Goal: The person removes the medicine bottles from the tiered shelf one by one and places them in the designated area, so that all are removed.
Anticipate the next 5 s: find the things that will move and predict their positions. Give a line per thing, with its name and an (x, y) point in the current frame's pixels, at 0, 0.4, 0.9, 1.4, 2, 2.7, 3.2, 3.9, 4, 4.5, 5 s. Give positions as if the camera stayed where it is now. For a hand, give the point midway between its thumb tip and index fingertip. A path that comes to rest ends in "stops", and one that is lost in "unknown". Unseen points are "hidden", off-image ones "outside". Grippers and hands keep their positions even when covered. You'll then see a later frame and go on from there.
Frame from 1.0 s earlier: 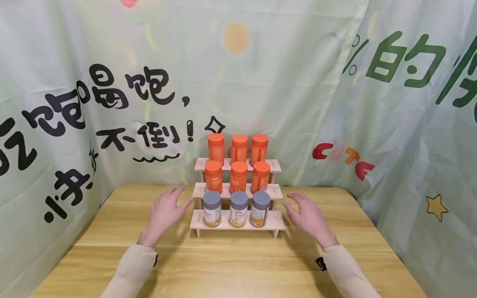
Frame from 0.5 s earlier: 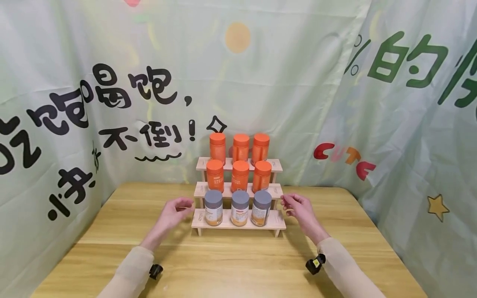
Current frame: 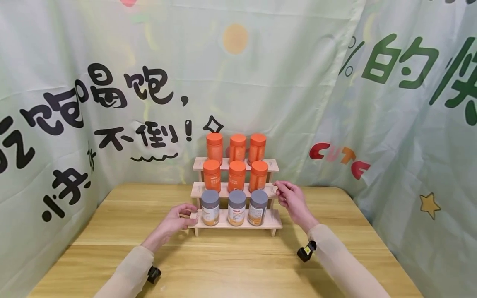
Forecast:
orange medicine bottle: (257, 147) (257, 147) (257, 147) (257, 147) (257, 147) (258, 148) (263, 146) (278, 151) (280, 152) (289, 152) (292, 156)
right hand: (279, 183) (277, 170) (276, 156) (271, 151) (266, 143) (261, 142) (266, 140) (282, 143) (284, 143) (293, 144) (297, 149)

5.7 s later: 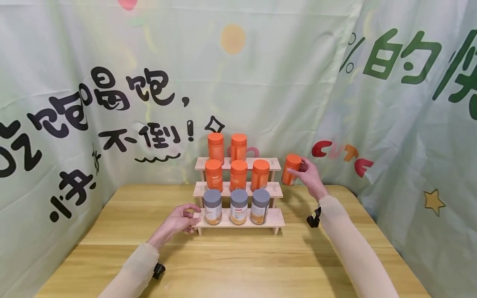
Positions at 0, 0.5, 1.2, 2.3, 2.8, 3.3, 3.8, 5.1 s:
orange medicine bottle: (291, 170) (290, 176) (290, 186) (291, 188) (292, 188) (292, 189) (292, 189) (289, 192)
right hand: (297, 163) (295, 170) (295, 180) (298, 183) (297, 183) (299, 181) (301, 178) (281, 154)

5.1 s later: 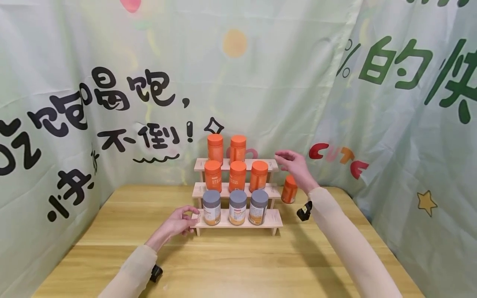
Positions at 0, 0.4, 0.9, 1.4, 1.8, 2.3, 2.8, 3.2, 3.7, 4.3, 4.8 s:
orange medicine bottle: (238, 148) (238, 148) (238, 148) (238, 148) (238, 148) (240, 147) (249, 141) (259, 140) (272, 144) (277, 151) (284, 154)
right hand: (280, 155) (266, 149) (253, 145) (249, 142) (242, 142) (243, 140) (253, 132) (264, 132) (277, 135) (283, 141) (288, 144)

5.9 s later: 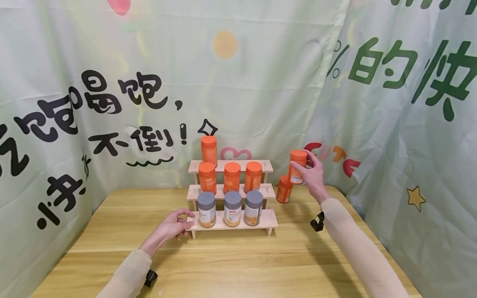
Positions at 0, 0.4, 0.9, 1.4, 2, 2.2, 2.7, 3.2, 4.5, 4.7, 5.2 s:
orange medicine bottle: (297, 167) (302, 172) (306, 179) (307, 185) (304, 189) stops
right hand: (301, 156) (307, 161) (312, 168) (313, 176) (312, 182) (311, 182) (311, 184) (310, 184) (312, 178) (313, 175) (306, 169)

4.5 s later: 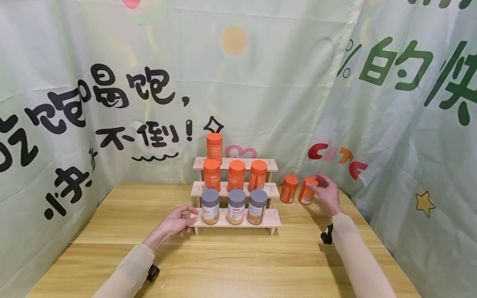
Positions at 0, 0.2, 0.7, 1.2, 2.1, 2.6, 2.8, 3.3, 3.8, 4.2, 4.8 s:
right hand: (317, 179) (319, 176) (312, 170) (295, 162) (261, 149) (245, 147) (239, 147) (229, 141) (219, 140) (217, 140) (222, 133)

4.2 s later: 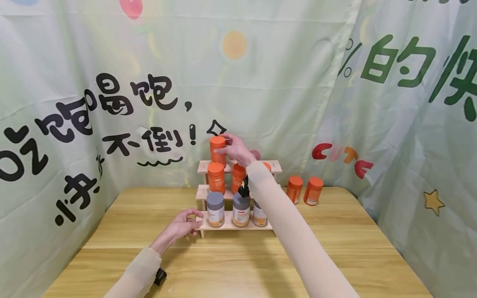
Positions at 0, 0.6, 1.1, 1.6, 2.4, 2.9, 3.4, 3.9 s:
orange medicine bottle: (218, 150) (223, 146) (232, 141) (247, 137) (269, 140) (281, 151) (295, 159) (302, 168)
right hand: (220, 143) (225, 136) (235, 130) (250, 127) (272, 131) (285, 141) (300, 150) (307, 158)

